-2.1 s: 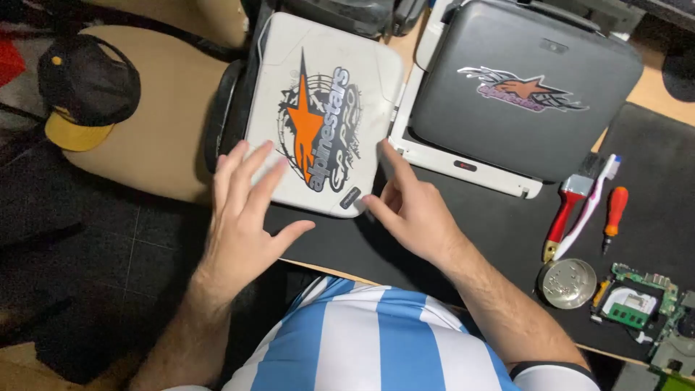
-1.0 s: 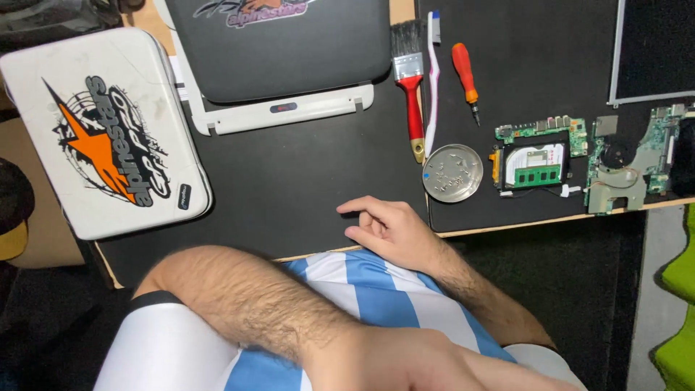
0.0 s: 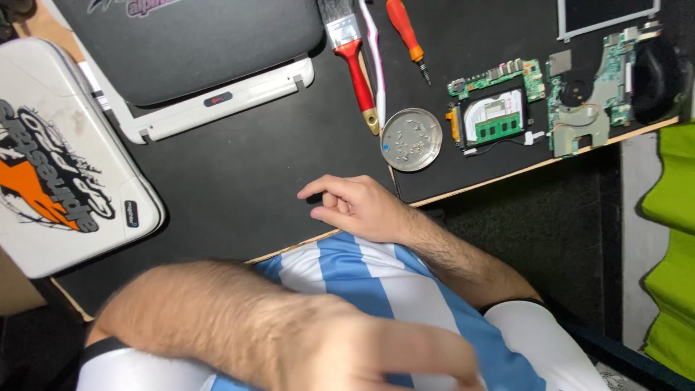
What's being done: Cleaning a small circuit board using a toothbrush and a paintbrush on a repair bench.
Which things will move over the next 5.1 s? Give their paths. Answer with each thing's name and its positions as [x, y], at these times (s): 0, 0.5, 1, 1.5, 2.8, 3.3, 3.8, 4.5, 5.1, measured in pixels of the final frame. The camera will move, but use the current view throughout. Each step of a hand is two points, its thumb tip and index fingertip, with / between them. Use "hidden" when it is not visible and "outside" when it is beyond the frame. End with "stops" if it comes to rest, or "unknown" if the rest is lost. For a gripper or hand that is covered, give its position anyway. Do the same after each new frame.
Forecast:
small green circuit board with ports: [497, 75] [497, 75] [497, 75] [497, 75] [330, 136] [279, 129] [279, 131] [284, 136] [285, 142]
white and pink toothbrush: [375, 52] [375, 52] [375, 52] [375, 52] [375, 52] [367, 28] [376, 33] [326, 139] [335, 90]
round metal lid with screws: [412, 139] [412, 139] [412, 139] [416, 137] [404, 115] stops
left hand: [416, 388]/[442, 379] [347, 184]/[350, 195] [361, 186]/[338, 186] [409, 169]/[413, 109] [308, 143]/[314, 132] [258, 118]/[277, 119] [255, 127]/[280, 102] [254, 131]/[284, 106] [255, 138]/[288, 111]
right hand: [315, 214]/[305, 198] [362, 219]/[352, 225] [415, 205]/[413, 203] [478, 168]/[479, 163] [347, 144]/[344, 129] [366, 59]/[366, 37] [378, 36]/[377, 6] [334, 142]/[327, 122] [344, 104]/[337, 88]

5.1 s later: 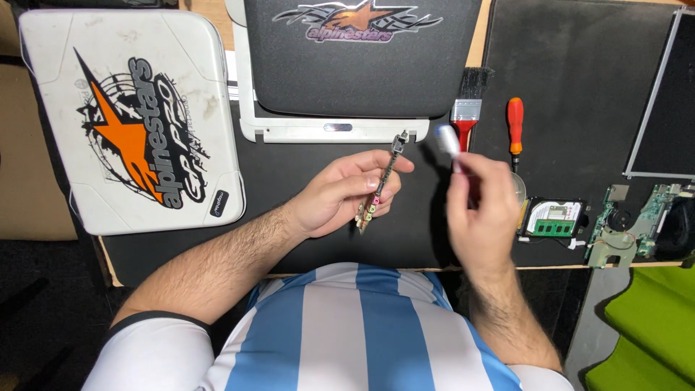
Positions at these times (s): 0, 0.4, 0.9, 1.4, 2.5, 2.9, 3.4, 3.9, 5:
white and pink toothbrush: [456, 161] [420, 192] [412, 185] [408, 192] [403, 187] [407, 189] [403, 193] [390, 193] [390, 185]
left hand: [378, 181]/[410, 164] [381, 174]/[402, 164] [381, 166]/[394, 164] [385, 172]/[397, 168] [373, 155]/[386, 166] [383, 166]/[391, 173] [380, 162]/[385, 174] [375, 155]/[376, 168] [372, 151]/[375, 164]
right hand: [461, 176]/[462, 162] [429, 203]/[420, 190] [420, 195]/[409, 185] [416, 204]/[410, 194] [407, 199]/[401, 181] [413, 199]/[404, 187] [409, 203]/[401, 190] [400, 204]/[390, 189] [394, 197]/[389, 179]

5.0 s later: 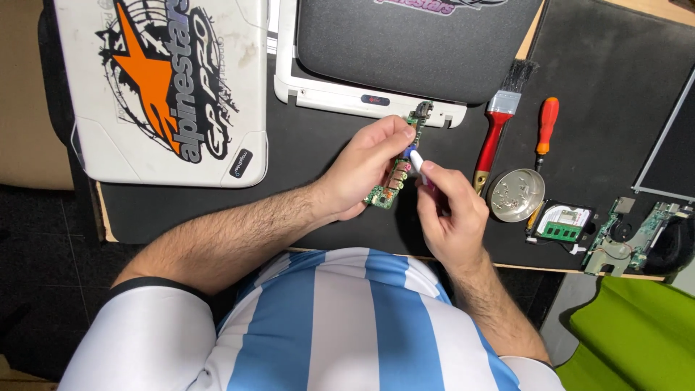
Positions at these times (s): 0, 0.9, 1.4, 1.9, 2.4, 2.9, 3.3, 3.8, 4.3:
white and pink toothbrush: [420, 168] [436, 170] [416, 158] [416, 155] [428, 171] [417, 157] [409, 151] stops
left hand: [412, 131]/[412, 145] [405, 126]/[407, 141] [405, 125]/[404, 140] [404, 124]/[401, 140] [406, 124]/[404, 140] [402, 127]/[401, 143] [394, 121]/[394, 136] stops
right hand: [423, 182]/[424, 161] [438, 180]/[443, 158] [418, 169]/[420, 154] [422, 169]/[418, 164] [436, 176]/[430, 162] [421, 166]/[418, 161] [415, 167]/[410, 162] stops

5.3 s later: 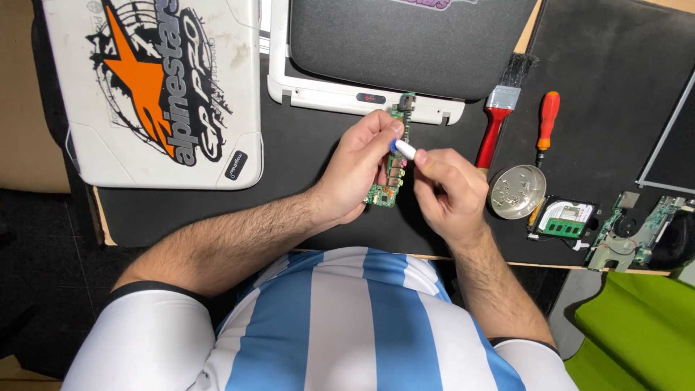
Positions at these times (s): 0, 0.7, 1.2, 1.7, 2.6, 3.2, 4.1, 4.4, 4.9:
white and pink toothbrush: [410, 153] [421, 156] [409, 155] [407, 150] [413, 152] [414, 156] [425, 152] [412, 152] [410, 151]
right hand: [417, 163]/[413, 157] [421, 165]/[427, 159] [411, 167]/[415, 166] [409, 164]/[412, 163] [415, 165]/[417, 159] [419, 162]/[422, 161] [424, 159]/[431, 153] [412, 162]/[415, 162] [412, 161]/[414, 163]

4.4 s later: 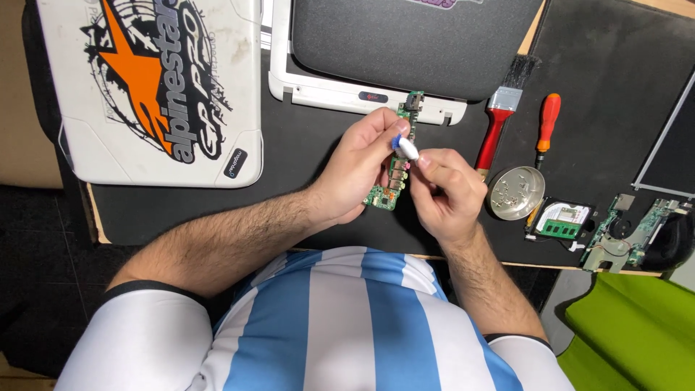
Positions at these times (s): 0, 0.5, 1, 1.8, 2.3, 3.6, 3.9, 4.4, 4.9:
small green circuit board with ports: [399, 152] [397, 149] [395, 143] [399, 150] [398, 152] [400, 152] [399, 151] [419, 141] [425, 141]
white and pink toothbrush: [413, 153] [411, 152] [433, 167] [420, 161] [412, 158] [419, 154] [419, 170] [445, 174] [447, 171]
left hand: [402, 125]/[404, 141] [401, 124]/[401, 140] [398, 118]/[400, 134] [401, 122]/[402, 138] [400, 123]/[401, 139] [401, 124]/[404, 140] [401, 128]/[402, 141] [422, 158]/[426, 129] [428, 163]/[428, 132]
right hand: [412, 163]/[416, 164] [412, 162]/[415, 165] [434, 173]/[434, 168] [427, 168]/[424, 165] [415, 165]/[418, 161] [422, 162]/[426, 160] [426, 176]/[424, 172] [446, 187]/[455, 167] [446, 184]/[456, 163]

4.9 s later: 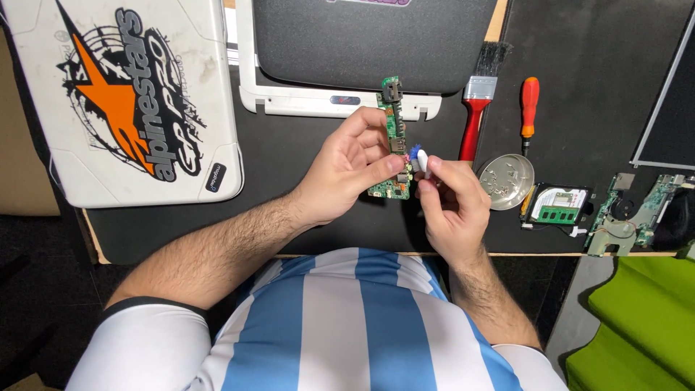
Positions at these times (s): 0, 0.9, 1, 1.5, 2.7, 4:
left hand: [400, 159]/[398, 128] [401, 159]/[398, 126] [402, 160]/[400, 127] [402, 160]/[398, 128] [400, 155]/[395, 127] [398, 158]/[398, 110]

